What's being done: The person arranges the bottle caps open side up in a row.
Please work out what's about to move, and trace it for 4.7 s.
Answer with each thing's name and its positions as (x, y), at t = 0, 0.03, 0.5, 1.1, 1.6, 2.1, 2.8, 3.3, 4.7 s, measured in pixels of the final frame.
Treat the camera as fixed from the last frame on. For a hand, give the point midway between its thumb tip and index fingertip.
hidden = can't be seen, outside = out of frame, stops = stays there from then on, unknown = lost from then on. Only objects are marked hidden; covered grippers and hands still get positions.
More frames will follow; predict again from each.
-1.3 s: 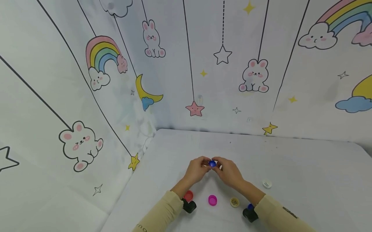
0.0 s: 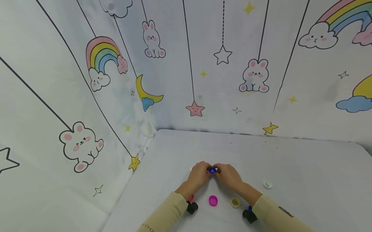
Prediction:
white bottle cap with green logo: (192, 169) (192, 169) (192, 169) (192, 169) (192, 169) (194, 169) (193, 170) (193, 170) (191, 162)
left hand: (212, 172) (212, 173) (212, 175) (210, 172) (199, 168) (192, 171) (192, 172) (192, 172) (191, 162)
right hand: (215, 172) (215, 172) (214, 174) (215, 171) (207, 169) (198, 171) (197, 172) (196, 172) (193, 163)

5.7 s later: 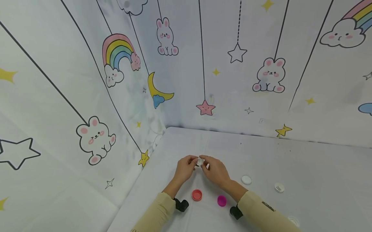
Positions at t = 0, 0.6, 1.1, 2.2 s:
white bottle cap with green logo: (200, 162) (201, 161) (200, 162) (199, 169)
left hand: (199, 160) (201, 163) (199, 164) (199, 172)
right hand: (202, 162) (203, 163) (202, 164) (202, 171)

